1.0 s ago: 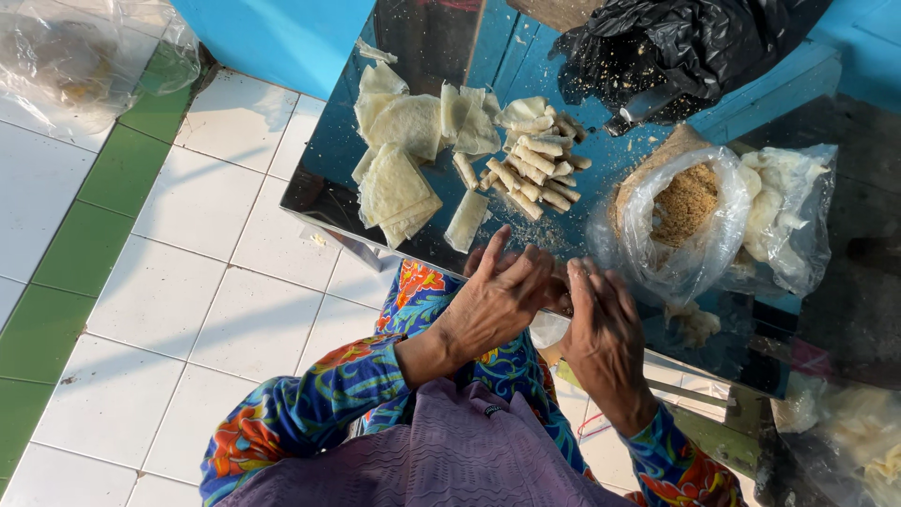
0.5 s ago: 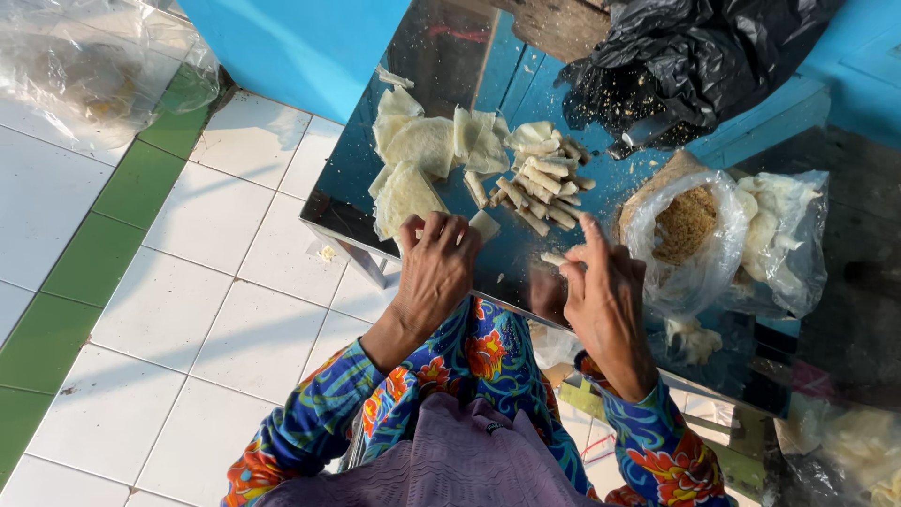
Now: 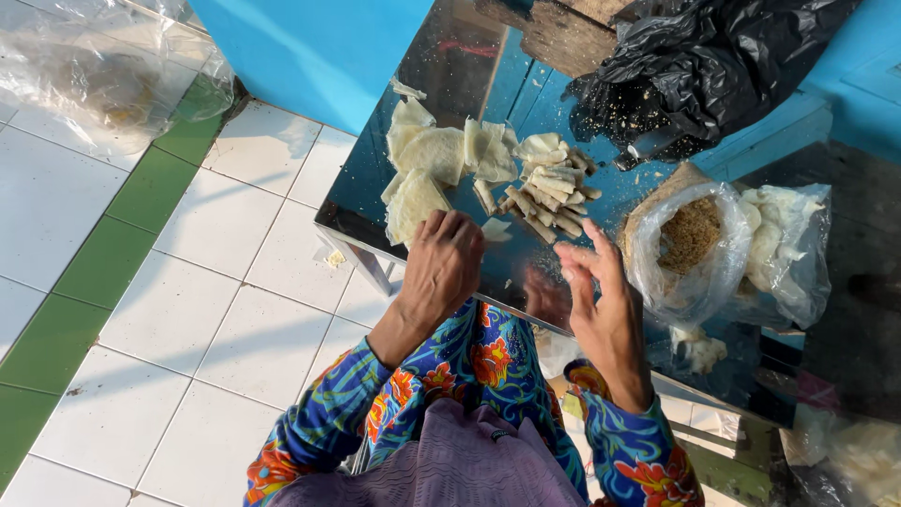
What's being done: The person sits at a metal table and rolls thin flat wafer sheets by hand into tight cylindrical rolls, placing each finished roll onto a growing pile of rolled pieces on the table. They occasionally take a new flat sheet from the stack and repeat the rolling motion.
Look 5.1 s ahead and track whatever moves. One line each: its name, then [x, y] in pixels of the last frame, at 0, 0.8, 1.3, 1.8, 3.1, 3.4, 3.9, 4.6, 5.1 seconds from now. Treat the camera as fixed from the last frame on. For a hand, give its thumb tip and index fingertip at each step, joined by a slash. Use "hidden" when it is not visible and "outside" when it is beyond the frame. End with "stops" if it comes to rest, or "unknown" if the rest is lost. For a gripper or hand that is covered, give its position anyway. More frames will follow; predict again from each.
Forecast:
thin pale wafer sheet: [491, 231] [563, 297] [557, 309] [559, 311] [547, 313] [551, 312] [549, 316] [531, 311] [546, 304]
left hand: [482, 243]/[479, 236] [545, 279]/[549, 279] [515, 327]/[540, 309] [512, 332]/[539, 314] [508, 331]/[529, 311] [511, 330]/[531, 313] [500, 335]/[527, 316] [506, 327]/[519, 314] [523, 323]/[523, 310]
right hand: [572, 270]/[594, 219] [594, 297]/[616, 250] [717, 384]/[693, 330] [695, 388]/[657, 350] [590, 319]/[549, 281] [680, 314]/[644, 281] [657, 245]/[667, 221] [543, 309]/[548, 289] [560, 330]/[561, 316]

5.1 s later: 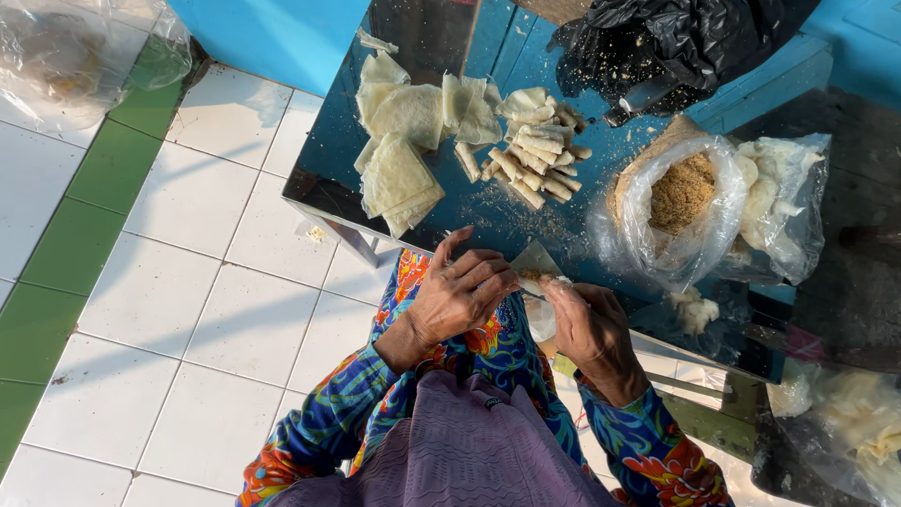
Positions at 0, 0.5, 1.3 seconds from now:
left hand: [512, 289]/[512, 276] [497, 297]/[517, 274] [516, 287]/[529, 268]
right hand: [550, 295]/[551, 280] [558, 298]/[547, 281] [545, 281]/[558, 223]

